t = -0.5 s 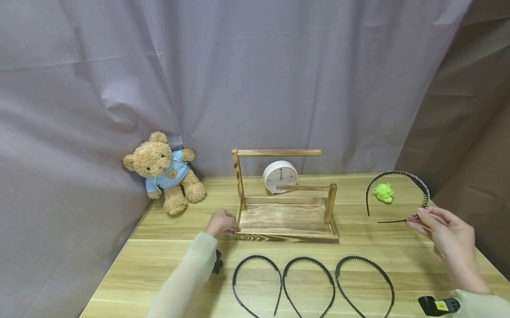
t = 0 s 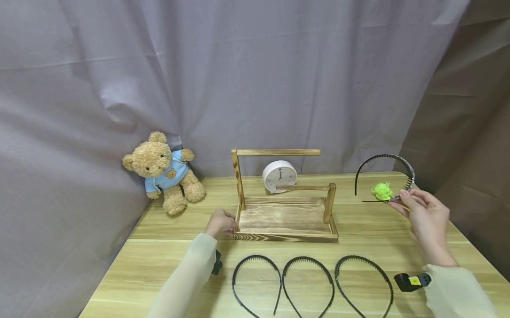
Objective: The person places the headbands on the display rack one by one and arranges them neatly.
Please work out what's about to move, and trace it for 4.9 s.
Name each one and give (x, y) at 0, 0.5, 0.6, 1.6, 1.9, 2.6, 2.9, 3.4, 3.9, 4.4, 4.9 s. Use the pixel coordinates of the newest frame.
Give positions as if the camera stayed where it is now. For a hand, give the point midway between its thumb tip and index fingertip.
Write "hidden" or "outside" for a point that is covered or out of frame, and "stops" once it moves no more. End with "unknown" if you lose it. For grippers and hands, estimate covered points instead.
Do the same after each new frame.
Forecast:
black headband with silver rhinestones: (396, 157) (386, 146) (383, 144) (356, 141) (351, 141) (335, 141) (328, 140) (317, 141) (307, 143) (299, 143) (287, 144)
right hand: (406, 192) (394, 181) (391, 179) (363, 174) (356, 173) (340, 172) (334, 171) (323, 173) (315, 173) (305, 173) (294, 174)

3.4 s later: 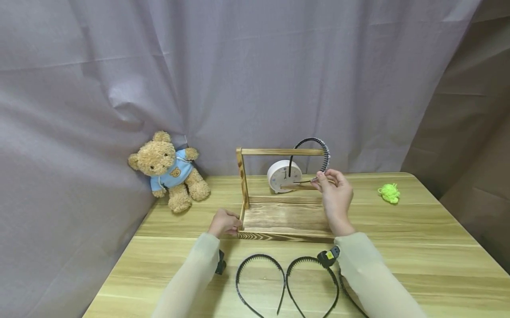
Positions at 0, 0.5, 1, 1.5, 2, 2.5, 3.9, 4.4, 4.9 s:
black headband with silver rhinestones: (320, 140) (310, 142) (302, 142) (289, 143) (274, 145) (265, 148) (256, 153) stops
right hand: (327, 173) (318, 173) (309, 173) (297, 173) (284, 174) (276, 175) (269, 180) (271, 186) (273, 191)

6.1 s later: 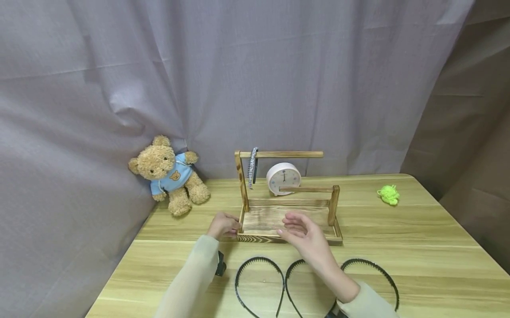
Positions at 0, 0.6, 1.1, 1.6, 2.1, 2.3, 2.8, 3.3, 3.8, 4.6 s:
right hand: (290, 222) (307, 228) (321, 231) (331, 234) (346, 244) (353, 249) (372, 257) (386, 265) (400, 276) (401, 288)

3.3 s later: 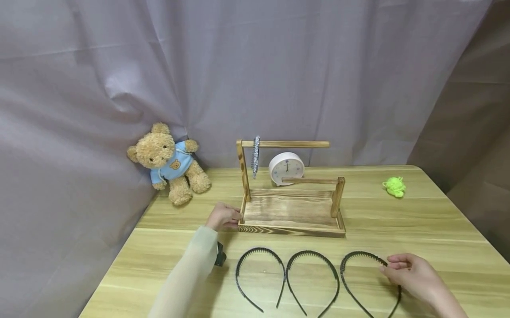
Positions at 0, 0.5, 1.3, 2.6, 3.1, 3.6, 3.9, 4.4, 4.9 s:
dark toothed headband: (367, 254) (367, 254) (372, 254) (392, 211) (394, 200) (396, 191) (395, 186) (391, 176) (387, 169)
right hand: (390, 260) (403, 271) (404, 282) (406, 247) (405, 238) (405, 229) (404, 223) (400, 211) (394, 205)

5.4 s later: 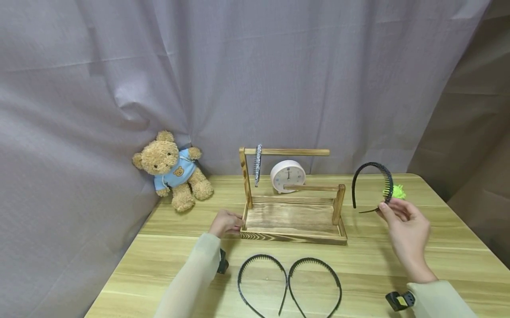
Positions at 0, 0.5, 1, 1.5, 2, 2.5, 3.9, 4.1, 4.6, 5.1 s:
dark toothed headband: (382, 168) (376, 162) (371, 157) (362, 153) (352, 148) (348, 145) (316, 140) (313, 141) (301, 144) (292, 145)
right hand: (390, 202) (382, 194) (376, 189) (369, 184) (360, 179) (354, 175) (323, 170) (320, 170) (309, 172) (300, 173)

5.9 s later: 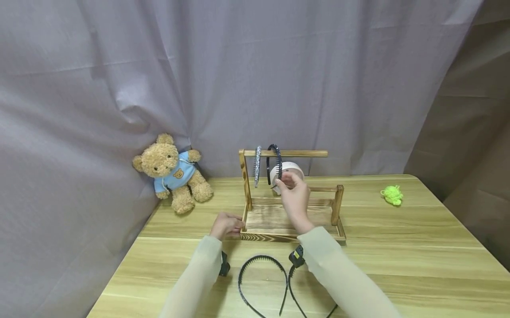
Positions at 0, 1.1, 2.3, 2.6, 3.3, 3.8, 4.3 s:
right hand: (286, 177) (279, 181) (293, 195) (295, 200) (302, 215) (310, 227) (323, 240)

